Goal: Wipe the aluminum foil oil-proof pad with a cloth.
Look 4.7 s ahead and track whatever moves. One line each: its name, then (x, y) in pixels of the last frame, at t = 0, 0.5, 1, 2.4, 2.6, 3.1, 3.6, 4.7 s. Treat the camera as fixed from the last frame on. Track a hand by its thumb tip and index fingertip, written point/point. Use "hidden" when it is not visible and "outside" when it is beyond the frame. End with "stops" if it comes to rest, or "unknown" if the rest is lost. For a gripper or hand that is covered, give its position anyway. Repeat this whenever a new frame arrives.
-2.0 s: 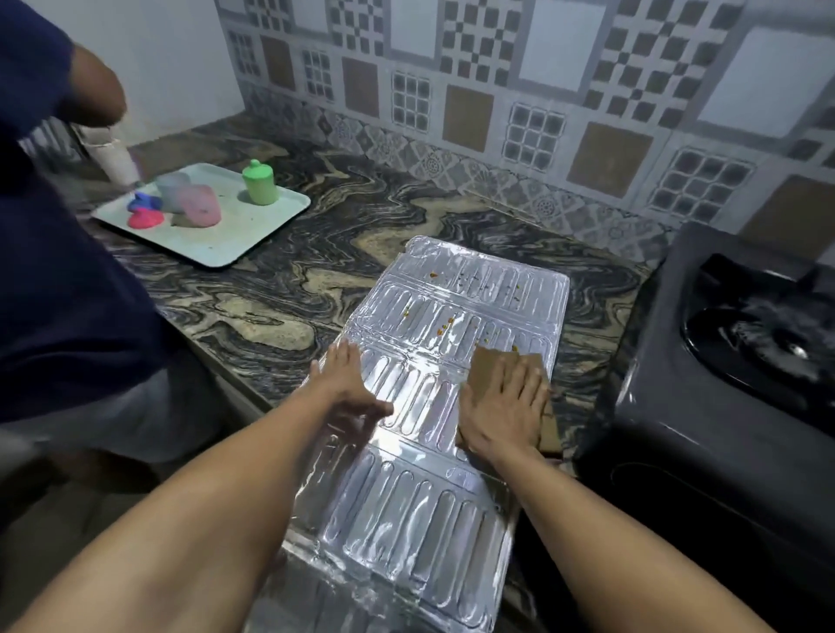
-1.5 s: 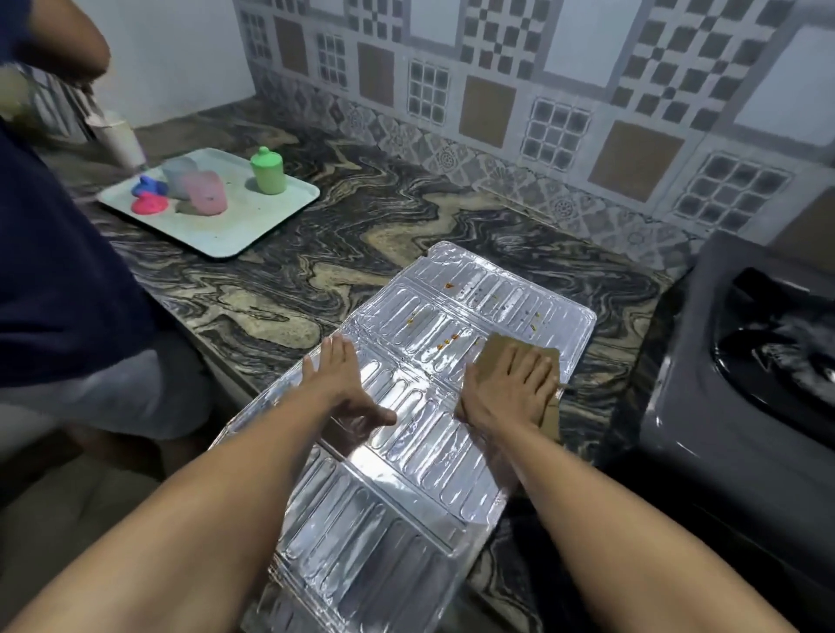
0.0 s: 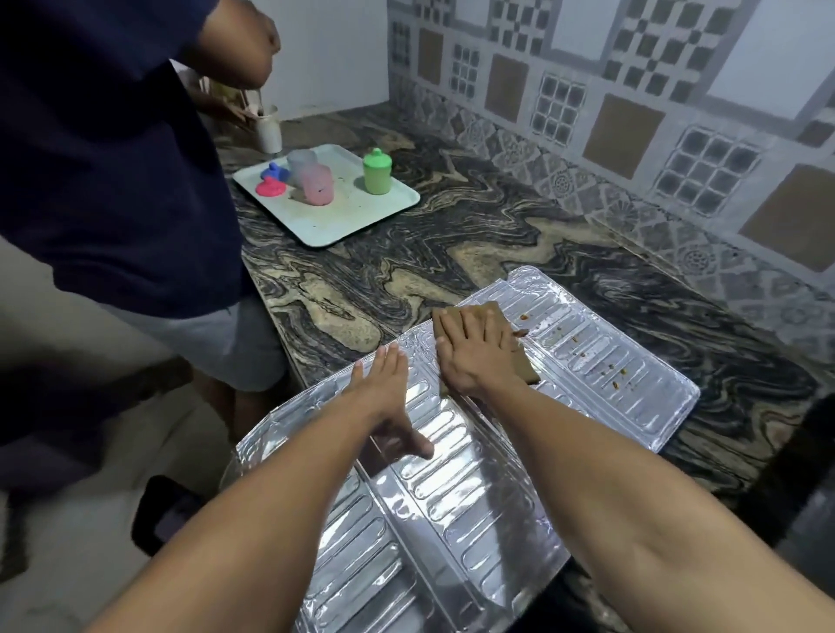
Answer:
silver aluminum foil splash guard: (450, 463) (456, 470) (439, 493) (432, 486) (434, 486) (436, 481) (433, 488) (438, 474)
brown cloth: (485, 345) (494, 341) (543, 347) (563, 399) (569, 392) (549, 395) (540, 407) (484, 310)
left hand: (431, 453)/(399, 347) (436, 459)/(400, 354) (422, 468)/(384, 357) (457, 447)/(431, 359) (459, 448)/(433, 356) (458, 444)/(431, 353) stops
right hand: (442, 337)/(445, 311) (455, 327)/(459, 302) (560, 312)/(537, 303) (529, 395)/(576, 368) (529, 383)/(584, 365) (503, 381)/(567, 366) (495, 392)/(561, 376) (456, 315)/(482, 280)

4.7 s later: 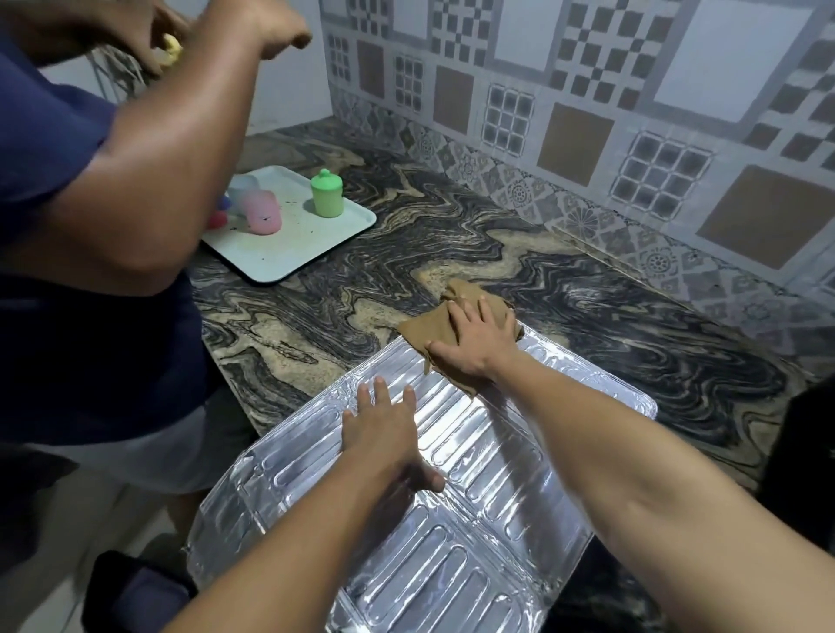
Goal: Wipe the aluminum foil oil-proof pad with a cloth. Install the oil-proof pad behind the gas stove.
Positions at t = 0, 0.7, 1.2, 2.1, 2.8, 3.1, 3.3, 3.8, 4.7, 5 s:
silver aluminum foil splash guard: (424, 522) (419, 526) (420, 529) (405, 524) (378, 515) (395, 528) (387, 539) (351, 501) (398, 439) (425, 404)
brown cloth: (457, 330) (453, 329) (501, 356) (546, 532) (485, 591) (542, 591) (589, 595) (584, 603) (612, 586) (612, 586)
left hand: (442, 484)/(406, 378) (441, 483)/(405, 376) (442, 480)/(403, 377) (451, 483)/(398, 380) (365, 466)/(281, 404) (347, 466)/(281, 425) (317, 426)/(290, 426) (381, 282)/(317, 283) (582, 245)/(492, 212) (339, 284)/(296, 232)
right hand: (427, 339)/(451, 298) (428, 337)/(441, 296) (462, 344)/(510, 320) (512, 530)/(549, 479) (461, 632)/(451, 552) (566, 612)/(549, 571) (634, 564)/(638, 543) (572, 544)/(626, 546) (630, 134)/(626, 129) outside/(817, 14)

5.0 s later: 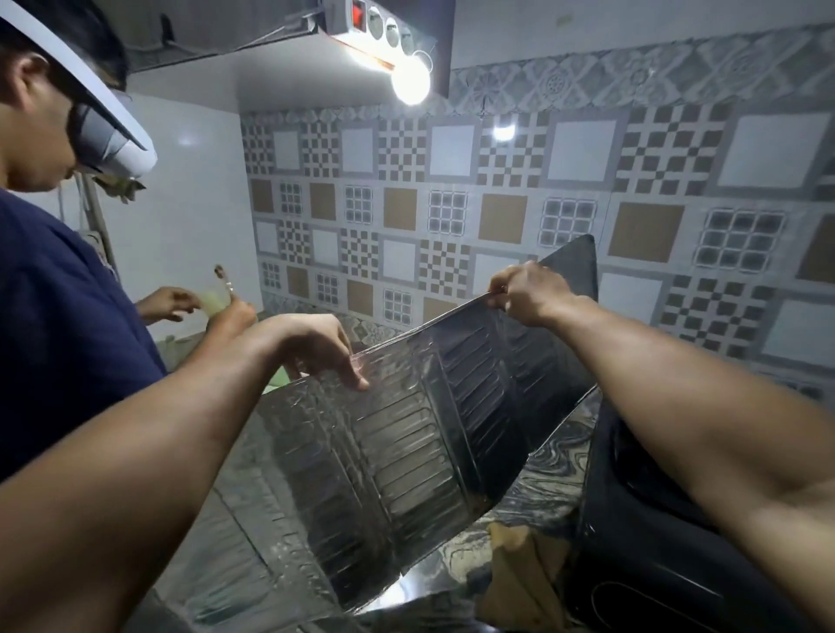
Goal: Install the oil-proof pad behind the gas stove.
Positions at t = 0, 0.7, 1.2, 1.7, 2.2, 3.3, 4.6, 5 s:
silver aluminum foil splash guard: (398, 444) (450, 366) (563, 329) (650, 321) (722, 335) (780, 336) (741, 362) (735, 361)
left hand: (365, 393)/(345, 380) (365, 350)/(350, 352) (422, 354)/(414, 356) (516, 321)/(509, 322) (564, 341)/(548, 351) (619, 301)/(619, 307) (635, 346)/(633, 355) (634, 339)/(629, 354)
right hand: (489, 296)/(486, 295) (592, 254)/(584, 253) (688, 245)/(680, 245) (738, 257)/(742, 264) (821, 272)/(823, 276) outside (802, 338)/(790, 335) (792, 330)/(783, 328)

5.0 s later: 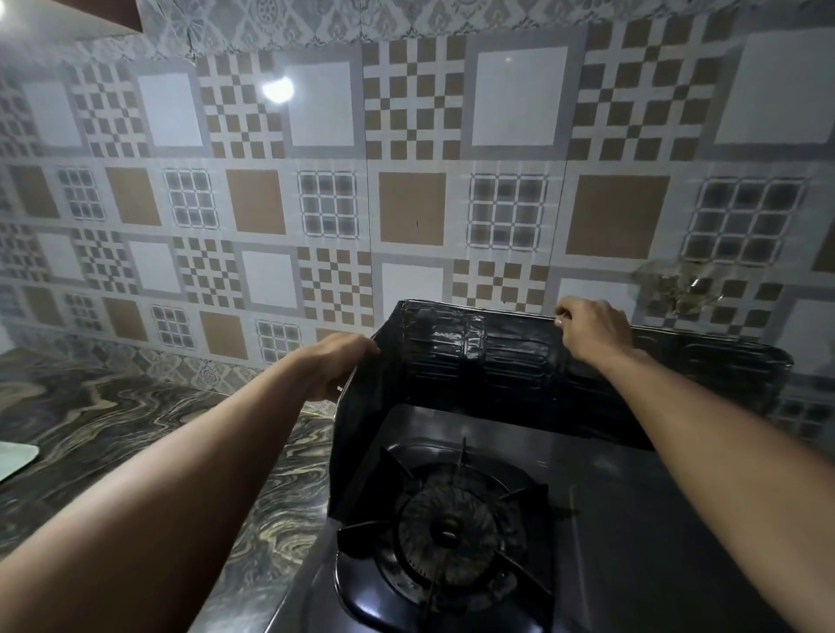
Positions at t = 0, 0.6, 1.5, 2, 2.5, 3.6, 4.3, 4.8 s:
silver aluminum foil splash guard: (502, 365) (507, 362) (499, 364) (482, 366) (485, 365) (487, 366) (501, 364) (501, 364)
left hand: (375, 358)/(378, 376) (382, 314)/(390, 359) (332, 394)/(331, 404) (353, 381)/(354, 392) (362, 381)/(357, 400) (360, 349)/(344, 383) (241, 357)/(249, 392) outside
right hand: (564, 316)/(559, 313) (571, 330)/(560, 312) (527, 334)/(525, 306) (500, 321)/(491, 319) (514, 335)/(500, 300) (477, 328)/(479, 292) (437, 379)/(445, 340) (326, 525)/(336, 506)

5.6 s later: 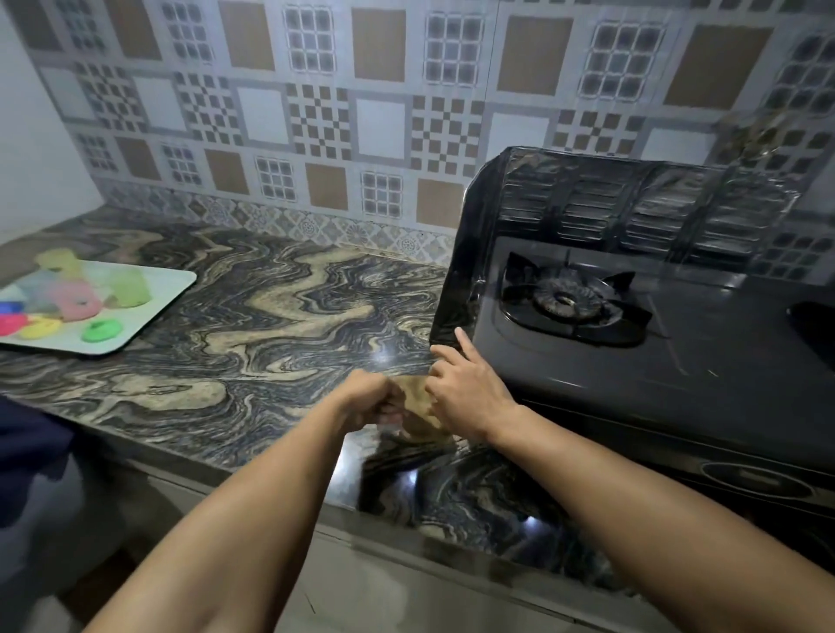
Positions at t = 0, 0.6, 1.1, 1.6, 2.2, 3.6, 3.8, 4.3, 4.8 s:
brown cloth: (415, 407) (366, 353) (368, 334) (394, 321) (457, 290) (745, 235) (770, 227) (739, 221) (725, 198)
left hand: (396, 398)/(400, 397) (357, 318)/(376, 302) (344, 292)/(354, 263) (377, 267)/(384, 251) (447, 249)/(420, 253) (732, 163)/(763, 156) (790, 151)/(793, 154) (751, 162)/(761, 168) (722, 156)/(722, 155)
right hand: (437, 402)/(441, 392) (389, 352)/(380, 329) (392, 319)/(412, 303) (424, 298)/(438, 287) (514, 219)/(516, 227) outside outside (828, 169)/(795, 162) (767, 150)/(758, 147)

